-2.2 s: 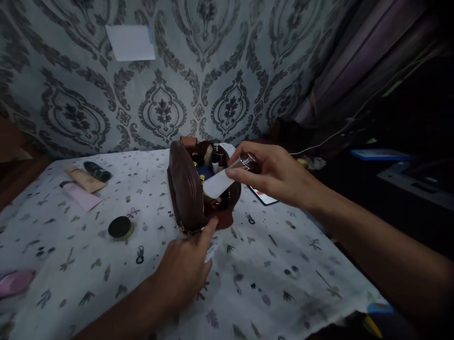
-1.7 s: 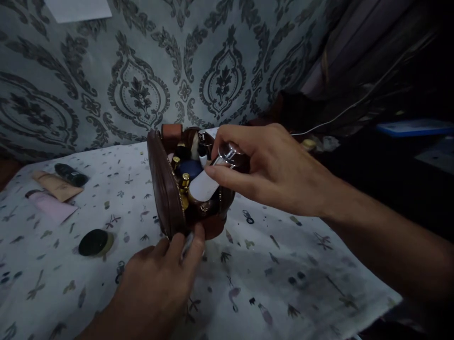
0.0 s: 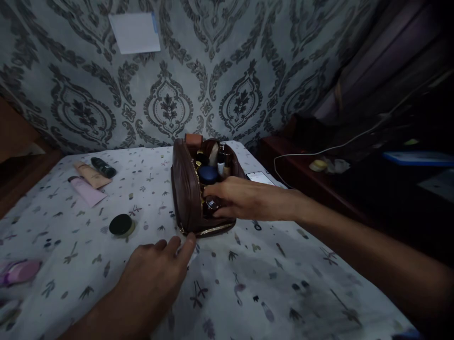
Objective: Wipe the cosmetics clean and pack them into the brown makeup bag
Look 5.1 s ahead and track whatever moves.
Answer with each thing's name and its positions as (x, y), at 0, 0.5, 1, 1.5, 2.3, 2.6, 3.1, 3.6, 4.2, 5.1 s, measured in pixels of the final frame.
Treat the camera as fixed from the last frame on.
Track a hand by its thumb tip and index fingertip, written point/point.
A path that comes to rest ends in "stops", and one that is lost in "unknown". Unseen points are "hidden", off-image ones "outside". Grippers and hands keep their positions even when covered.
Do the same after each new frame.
small round jar with dark lid: (122, 226) (122, 226) (122, 226) (122, 226) (122, 226) (122, 226) (124, 223) (121, 226) (122, 229) (109, 233)
crumpled white wipe: hidden hidden hidden hidden hidden (120, 245) (103, 218) (101, 227) (102, 233) (87, 235)
left hand: (167, 262)/(192, 236) (161, 269)/(185, 245) (155, 275)/(180, 250) (156, 278)/(181, 254) (138, 264)/(156, 246) (116, 250)/(129, 235) (104, 217)/(113, 209) (101, 217)/(106, 221) (103, 224)/(112, 221) (79, 216)/(95, 230)
right hand: (217, 214)/(204, 206) (218, 188)/(214, 186) (207, 181)/(204, 178) (203, 178)/(200, 175) (207, 162)/(204, 163) (167, 180)/(170, 186) (118, 236)/(124, 221) (112, 238)/(113, 221) (115, 239)/(113, 226) (97, 247)/(103, 222)

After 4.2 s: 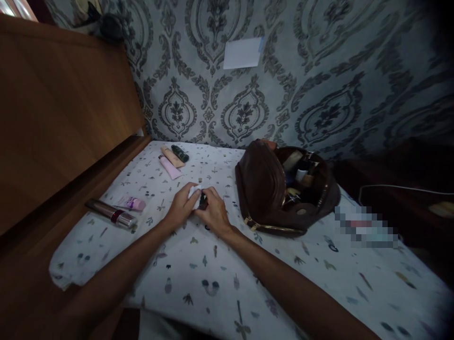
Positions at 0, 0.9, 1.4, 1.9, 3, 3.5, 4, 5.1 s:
small round jar with dark lid: (202, 200) (198, 199) (209, 195) hidden (306, 180) (306, 183) (300, 186) hidden
crumpled white wipe: (195, 196) (187, 194) (200, 195) (196, 196) (198, 204) stops
left hand: (200, 190)/(201, 191) (188, 178)/(190, 193) (207, 202)/(201, 183) (204, 199)/(201, 193) (208, 206)/(200, 202) stops
right hand: (196, 206)/(196, 196) (189, 205)/(195, 190) (209, 183)/(201, 194) unknown

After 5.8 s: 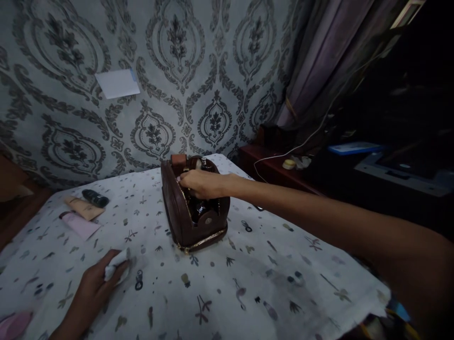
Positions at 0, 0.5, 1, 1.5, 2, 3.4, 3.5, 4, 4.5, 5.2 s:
left hand: (127, 263)/(124, 259) (127, 262)/(124, 257) (128, 264)/(126, 261) (127, 264)/(127, 258) (128, 263)/(127, 259) (128, 264)/(127, 259) (128, 265)/(127, 258) (128, 264)/(127, 259) (120, 265)/(129, 247) (122, 264)/(131, 249)
right hand: (192, 190)/(187, 193) (193, 190)/(190, 193) (191, 191)/(188, 193) (191, 192)/(187, 194) (190, 164)/(182, 167) (184, 183)/(180, 182) (184, 183)/(180, 182) (180, 169)/(180, 173) (134, 296)/(143, 296) (186, 175)/(183, 171)

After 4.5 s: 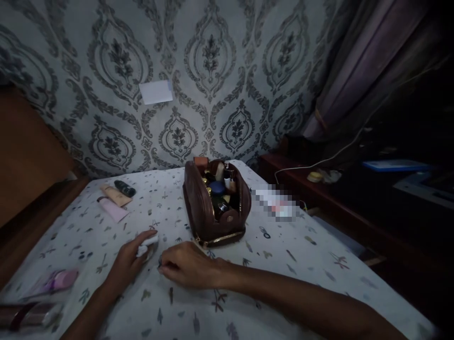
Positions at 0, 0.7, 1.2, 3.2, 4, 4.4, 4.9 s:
left hand: (148, 247)/(155, 234) (148, 247)/(155, 236) (149, 247)/(155, 237) (149, 248)/(154, 237) (149, 248)/(155, 238) (150, 247)/(156, 239) (138, 226)/(148, 230)
right hand: (161, 273)/(168, 275) (210, 176)/(206, 172) (211, 181)/(204, 175) (212, 181)/(208, 176) (212, 169)/(198, 166) (200, 147)/(201, 151) (143, 255)/(135, 232)

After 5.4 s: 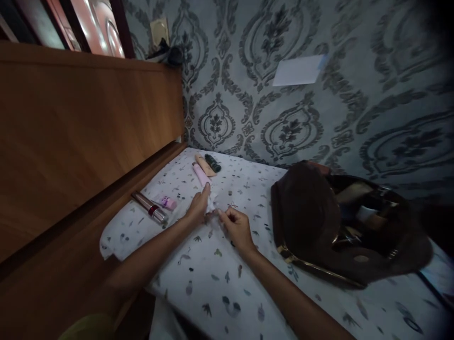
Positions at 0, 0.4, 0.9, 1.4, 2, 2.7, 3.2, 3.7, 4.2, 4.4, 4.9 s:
crumpled white wipe: (211, 203) (169, 174) hidden hidden (227, 199) (225, 189) (213, 192) (205, 188) (223, 195) (226, 195) (231, 199)
tall silver bottle with red band: (150, 208) (150, 208) (151, 208) (157, 214) (236, 207) (231, 208) (227, 218) (218, 215) (228, 211) (229, 211) (232, 208)
left hand: (210, 182)/(213, 197) (178, 178)/(177, 181) (146, 216)/(153, 204) (161, 221)/(164, 213) (242, 198)/(233, 203) (233, 187)/(226, 179) (222, 180)/(216, 180) (207, 171)/(208, 178) (224, 178)/(229, 184) (242, 192)/(239, 191) (246, 204)/(242, 200)
right hand: (219, 208)/(226, 222) (218, 212)/(222, 222) (219, 213)/(222, 223) (207, 224)/(206, 222) unknown

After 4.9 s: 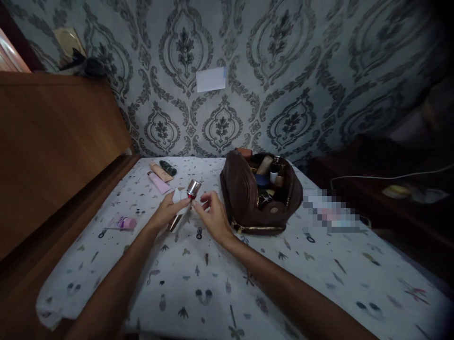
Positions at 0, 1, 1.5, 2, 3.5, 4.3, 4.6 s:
crumpled white wipe: (180, 198) (182, 203) (188, 211) (209, 214) (239, 190) hidden hidden
tall silver bottle with red band: (184, 206) (219, 222) (220, 224) (262, 201) (263, 179) (258, 176) (251, 174)
left hand: (192, 198)/(191, 196) (189, 194)/(187, 205) (197, 212)/(189, 206) (216, 208)/(213, 200) (236, 196)/(256, 189) (237, 189)/(264, 181) (237, 187)/(266, 188)
right hand: (193, 201)/(198, 199) (241, 243)/(238, 236) (229, 249)/(240, 244) (304, 227)/(284, 227) (266, 177)/(259, 178) (263, 175)/(256, 184) (263, 185)/(252, 180)

